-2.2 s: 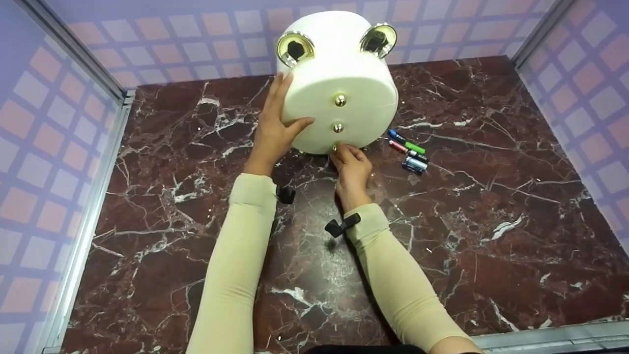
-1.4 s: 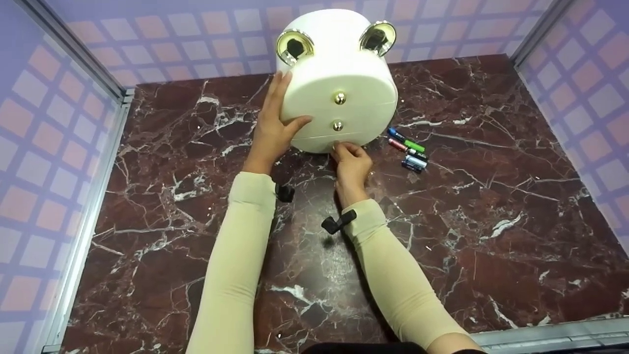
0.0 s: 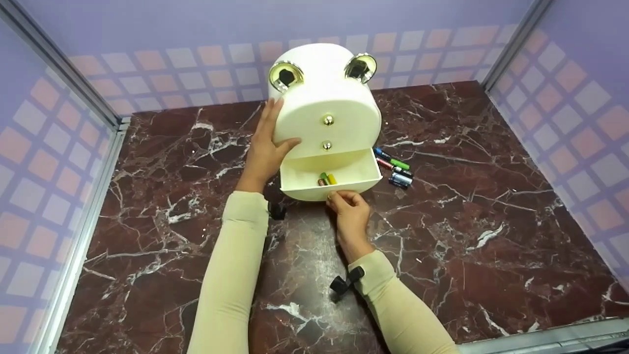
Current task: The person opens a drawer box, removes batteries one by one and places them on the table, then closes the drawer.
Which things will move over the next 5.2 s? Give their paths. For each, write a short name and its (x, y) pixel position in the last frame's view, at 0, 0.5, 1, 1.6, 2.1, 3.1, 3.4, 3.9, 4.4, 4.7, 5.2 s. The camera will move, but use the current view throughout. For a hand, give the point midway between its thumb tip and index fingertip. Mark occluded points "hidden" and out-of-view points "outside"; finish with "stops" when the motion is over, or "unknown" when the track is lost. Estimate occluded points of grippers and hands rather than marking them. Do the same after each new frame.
right hand: (329, 190) (330, 192) (336, 190) (343, 165) (343, 155) (330, 171) (330, 173) (333, 177) (333, 176) (333, 170) (335, 171)

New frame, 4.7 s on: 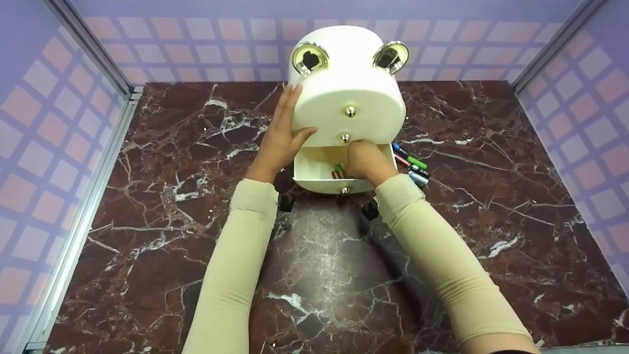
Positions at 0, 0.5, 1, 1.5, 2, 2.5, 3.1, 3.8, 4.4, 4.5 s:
yellow battery: hidden hidden (356, 165) (365, 153) (383, 150) (398, 148) (407, 148) (399, 155) hidden hidden
right hand: (347, 163) (349, 164) (358, 163) (365, 152) (380, 149) (392, 146) (404, 147) (395, 152) (394, 158) (392, 159)

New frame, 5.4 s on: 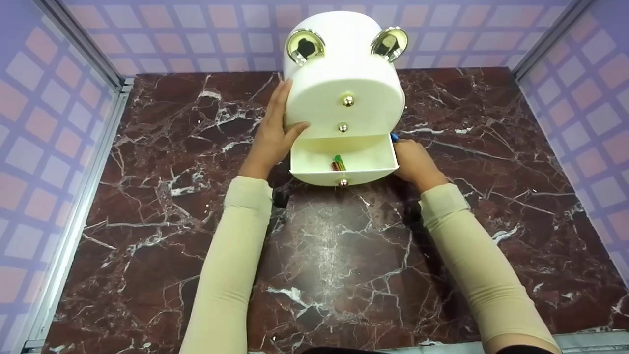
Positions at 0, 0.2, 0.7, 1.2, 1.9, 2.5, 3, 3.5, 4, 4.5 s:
right hand: (385, 156) (383, 158) (388, 158) (389, 158) (389, 145) (372, 142) (355, 144) (343, 149) (341, 158) (345, 158)

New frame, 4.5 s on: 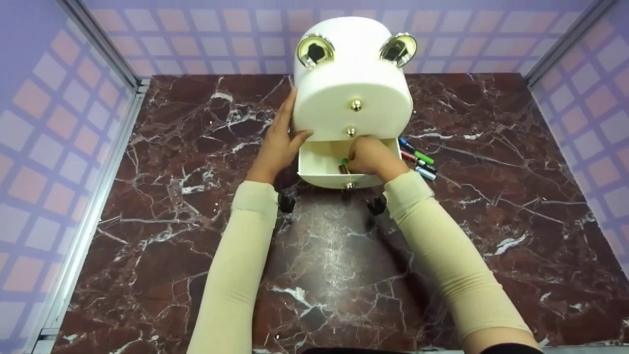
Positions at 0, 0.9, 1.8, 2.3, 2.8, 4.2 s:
green and gold battery: (346, 164) (353, 166) (367, 159) (382, 147) (404, 146) (415, 181)
right hand: (352, 161) (351, 165) (365, 158) (380, 146) (403, 144) (415, 180)

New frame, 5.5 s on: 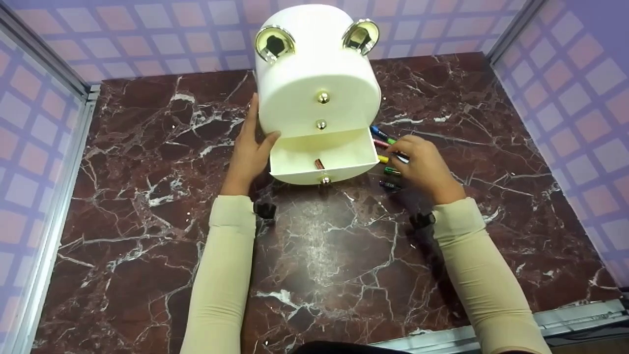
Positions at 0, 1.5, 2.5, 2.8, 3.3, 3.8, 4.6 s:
red battery: (318, 164) (318, 164) (319, 163) (322, 162) (328, 159) (348, 151) (383, 144)
right hand: (384, 153) (331, 147) (319, 162) (320, 161) (325, 160) (345, 151) (375, 145)

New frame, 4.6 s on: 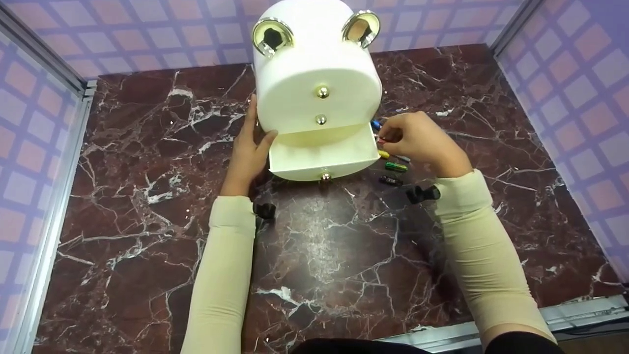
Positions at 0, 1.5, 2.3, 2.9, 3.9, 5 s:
red battery: (384, 140) (395, 160) (394, 161) hidden (399, 162) (399, 162)
right hand: (376, 141) (391, 157) (388, 158) (386, 146) (349, 169) (324, 173)

